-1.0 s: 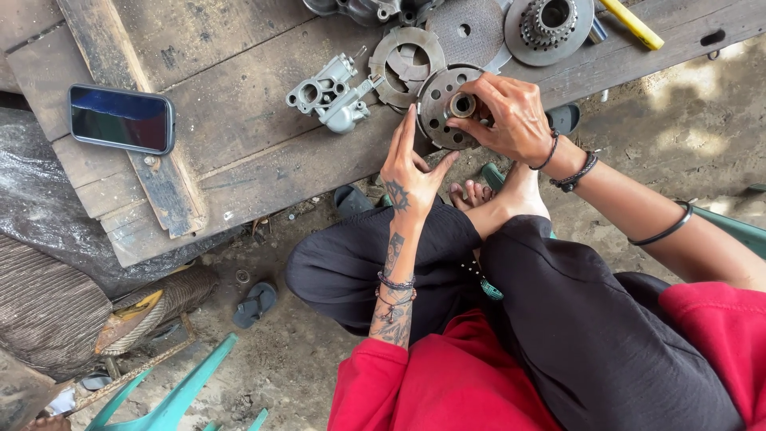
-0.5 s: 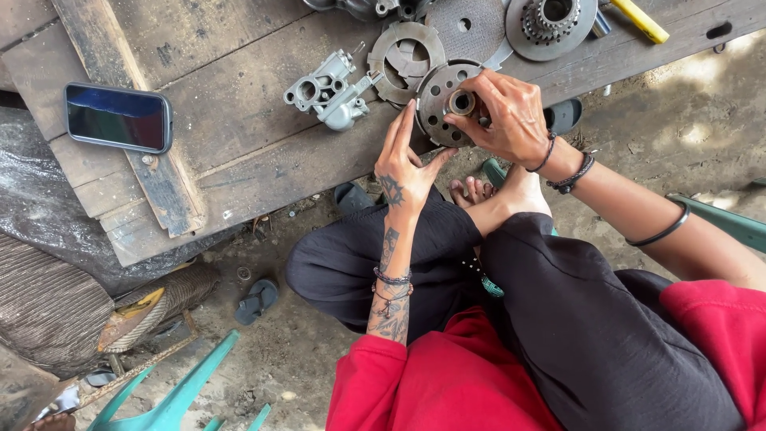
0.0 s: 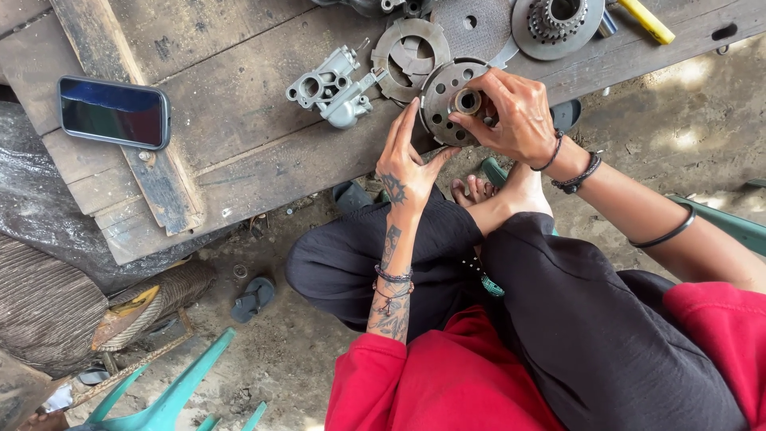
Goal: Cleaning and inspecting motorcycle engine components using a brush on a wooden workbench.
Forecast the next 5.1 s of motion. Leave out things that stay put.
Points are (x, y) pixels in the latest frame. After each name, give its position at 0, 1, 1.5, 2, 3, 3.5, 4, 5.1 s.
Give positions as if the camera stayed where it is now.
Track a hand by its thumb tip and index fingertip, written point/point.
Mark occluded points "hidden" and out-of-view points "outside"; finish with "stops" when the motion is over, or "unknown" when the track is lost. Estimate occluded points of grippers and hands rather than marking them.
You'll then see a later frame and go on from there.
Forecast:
perforated metal clutch drum: (462, 102) (459, 102) (458, 103) (458, 102) (465, 108) (469, 109) (477, 111) (483, 112)
metal disc with gear hub: (557, 18) (557, 18) (557, 18) (557, 18) (557, 18) (544, 40) (534, 60) (485, 107)
left hand: (458, 144)/(416, 101) (457, 145)/(413, 103) (457, 146)/(413, 104) (457, 146)/(413, 104) (461, 151)/(417, 105) (466, 153)/(424, 111) (472, 155)/(429, 120) (429, 121)/(417, 86)
right hand: (448, 114)/(470, 89) (447, 115)/(470, 90) (445, 116)/(468, 92) (444, 115)/(466, 92) (451, 130)/(471, 83) unknown

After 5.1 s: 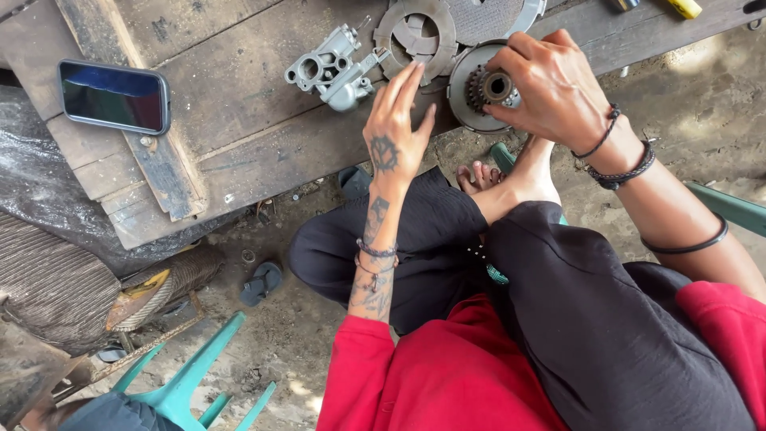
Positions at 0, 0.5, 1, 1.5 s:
perforated metal clutch drum: (488, 91) (536, 70) (536, 74) (537, 78)
metal disc with gear hub: (491, 86) (540, 65) (540, 67) (538, 73)
flat metal ring plate: (415, 37) (416, 37) (419, 45) (425, 49)
left hand: (433, 101)/(419, 64) (444, 74)/(439, 30) (446, 73)/(452, 39) (447, 81)/(448, 53)
right hand: (487, 109)/(496, 66) (536, 85)/(553, 43) (533, 83)/(552, 40) (484, 51)/(493, 6)

